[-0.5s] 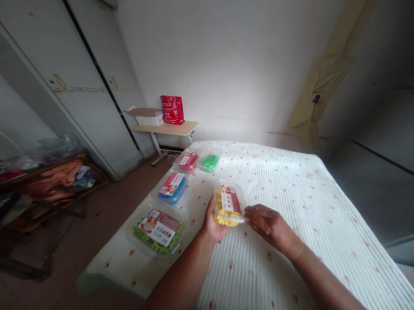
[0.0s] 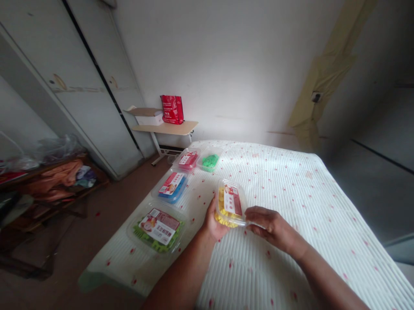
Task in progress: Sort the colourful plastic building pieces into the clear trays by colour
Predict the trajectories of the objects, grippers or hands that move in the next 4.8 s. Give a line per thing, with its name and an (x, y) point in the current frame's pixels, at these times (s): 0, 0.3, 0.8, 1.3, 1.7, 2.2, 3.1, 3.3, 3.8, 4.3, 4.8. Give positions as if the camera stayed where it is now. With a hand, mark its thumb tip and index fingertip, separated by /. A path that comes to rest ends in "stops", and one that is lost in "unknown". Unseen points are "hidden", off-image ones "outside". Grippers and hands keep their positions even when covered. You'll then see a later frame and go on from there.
clear plastic tray: (228, 209) (230, 213) (233, 211) (233, 209) (233, 209) (230, 209) (228, 208) (226, 192) (258, 209) (237, 188) (223, 179)
clear lid with label: (232, 201) (234, 206) (237, 203) (240, 198) (240, 200) (237, 200) (269, 180) (266, 183) (267, 183) (261, 184) (283, 177)
yellow plastic building pieces: (224, 211) (226, 211) (228, 212) (232, 211) (232, 210) (230, 209) (227, 204) (223, 190) (267, 237) (258, 227) (258, 227)
left hand: (218, 195)/(234, 194) (221, 196)/(237, 196) (221, 195)/(239, 195) (223, 197)/(228, 192) (229, 212)/(223, 191) unknown
right hand: (251, 227)/(243, 223) (249, 234)/(250, 236) (255, 224)/(255, 226) (259, 212)/(259, 216) (254, 215)/(253, 214) (249, 216)/(243, 209) (281, 195)/(281, 198) (278, 198)/(278, 201) (279, 198)/(277, 199) (272, 200)/(272, 202) (292, 189)/(289, 193)

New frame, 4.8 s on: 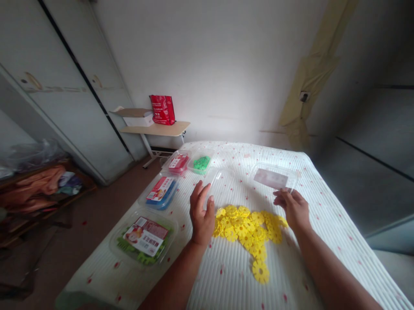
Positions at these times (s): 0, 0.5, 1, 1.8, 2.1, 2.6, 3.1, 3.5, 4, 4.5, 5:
clear plastic tray: (211, 184) (207, 185) (206, 187) (239, 194) (298, 178) (310, 184) stops
clear lid with label: (272, 178) (269, 189) (269, 189) (269, 189) (269, 189) (269, 189) (269, 189) (269, 185) (263, 181) (200, 195) (202, 194)
left hand: (211, 200)/(210, 186) (208, 198)/(206, 185) (204, 199)/(201, 187) (228, 196)/(223, 187) (222, 199)/(219, 189) (218, 212)/(216, 203) (218, 212)/(217, 204) (219, 213)/(219, 206) (212, 212)/(213, 203) (198, 229)/(199, 218) (209, 234)/(207, 216)
right hand: (281, 191)/(278, 194) (278, 264)/(271, 263) unknown

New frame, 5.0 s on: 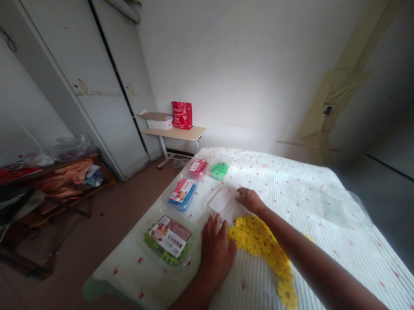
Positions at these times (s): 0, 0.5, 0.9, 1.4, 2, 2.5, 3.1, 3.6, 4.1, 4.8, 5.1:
clear lid with label: (221, 200) (211, 201) stops
translucent rectangular tub: (219, 170) (219, 170) (219, 170) (219, 169) (240, 198) (243, 206) (246, 208) (249, 210) (250, 208) (251, 223) (250, 205)
plain translucent lid: (219, 165) (219, 165) (219, 165) (220, 165) (243, 189) (249, 201) (253, 205) (252, 207) (253, 206) (252, 221) (253, 194)
green plastic building pieces: (219, 170) (219, 170) (219, 170) (219, 169) (240, 199) (241, 204) (244, 206) (248, 210) (249, 209) (250, 222) (248, 210)
left hand: (230, 242)/(226, 223) (226, 240)/(221, 221) (225, 240)/(223, 221) (225, 239)/(227, 223) (229, 206)/(235, 204) (250, 209)/(236, 194) (251, 212)/(244, 197) (242, 207)/(247, 200) (241, 205)/(250, 202) (235, 203)/(254, 206) (230, 205)/(250, 204)
right hand: (238, 198)/(236, 192) (224, 201)/(223, 193) (231, 190)/(228, 183) (224, 177)/(221, 175) (266, 208)/(258, 199) (267, 233)/(266, 230) (268, 237)/(267, 237) (271, 240)/(268, 241) (274, 240)/(271, 240) (281, 220)/(272, 204) (278, 220)/(272, 212)

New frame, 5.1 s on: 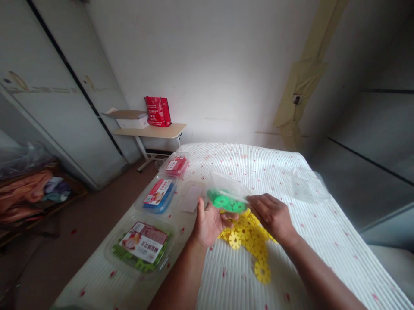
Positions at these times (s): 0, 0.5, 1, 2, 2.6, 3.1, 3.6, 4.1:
translucent rectangular tub: (227, 196) (223, 201) (222, 198) (225, 202) (225, 201) (228, 206) (237, 197) (237, 181)
plain translucent lid: (229, 186) (226, 194) (226, 191) (228, 193) (243, 183) (264, 180) (265, 180) (266, 176)
green plastic building pieces: (226, 201) (223, 202) (223, 200) (225, 205) (226, 203) (229, 208) (251, 219) (251, 219)
left hand: (205, 200)/(226, 196) (231, 213)/(231, 198) (228, 209)/(227, 196) (220, 203)/(229, 201) (222, 205)/(228, 198) (230, 206)/(230, 199) (240, 205)/(229, 187) (225, 186)/(226, 185)
right hand: (251, 207)/(246, 200) (242, 215)/(237, 212) (242, 209)/(240, 208) (250, 217)/(240, 213) (251, 202)/(246, 201) (268, 196)/(264, 194) (266, 198)/(263, 195) (270, 195)/(264, 192)

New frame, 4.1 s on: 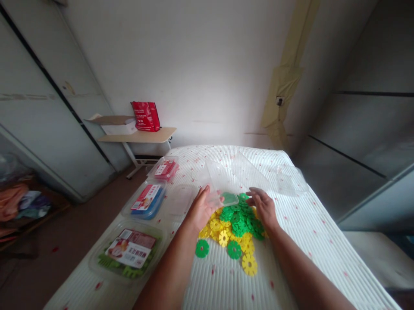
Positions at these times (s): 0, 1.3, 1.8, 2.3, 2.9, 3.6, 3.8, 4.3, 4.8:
translucent rectangular tub: (222, 181) (200, 179) (170, 172) (180, 175) (209, 179) (263, 171) (260, 175) stops
plain translucent lid: (249, 174) (239, 172) hidden hidden hidden hidden hidden hidden hidden
left hand: (210, 187)/(212, 186) (196, 196)/(188, 184) (168, 194)/(163, 186) (176, 194)/(174, 186) (201, 194)/(202, 190) (207, 198)/(207, 194) (207, 199)/(207, 194) (136, 223)/(138, 216) (112, 249)/(106, 254)
right hand: (253, 192)/(249, 190) (248, 178)/(250, 175) unknown

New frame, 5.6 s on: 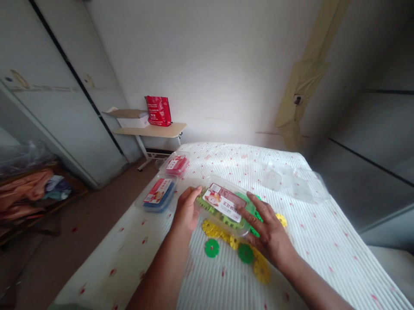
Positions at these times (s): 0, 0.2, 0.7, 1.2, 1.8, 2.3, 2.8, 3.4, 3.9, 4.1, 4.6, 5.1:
labelled box of lime-green pieces: (224, 205) (231, 200) (224, 203) (225, 205) (227, 206) (227, 206) (229, 205) (227, 204) (221, 202) (220, 202) (225, 198) (225, 199)
left hand: (201, 188)/(198, 195) (197, 185)/(205, 186) (218, 202)/(216, 186) (219, 201)/(214, 186) (220, 201)/(213, 187) (223, 201)/(212, 187) (224, 202)/(217, 188) (226, 205)/(206, 189) (227, 206)/(207, 191) (227, 206)/(208, 192) (224, 208)/(209, 185) (222, 212)/(212, 185)
right hand: (245, 229)/(239, 207) (251, 225)/(248, 205) (247, 225)/(243, 208) (247, 230)/(243, 225) (258, 220)/(253, 222) (252, 224)/(249, 227) (255, 222)/(257, 228) (255, 215)/(250, 208) (239, 203)/(228, 197) (236, 199)/(229, 196) (234, 208)/(232, 207) (229, 214)/(229, 214)

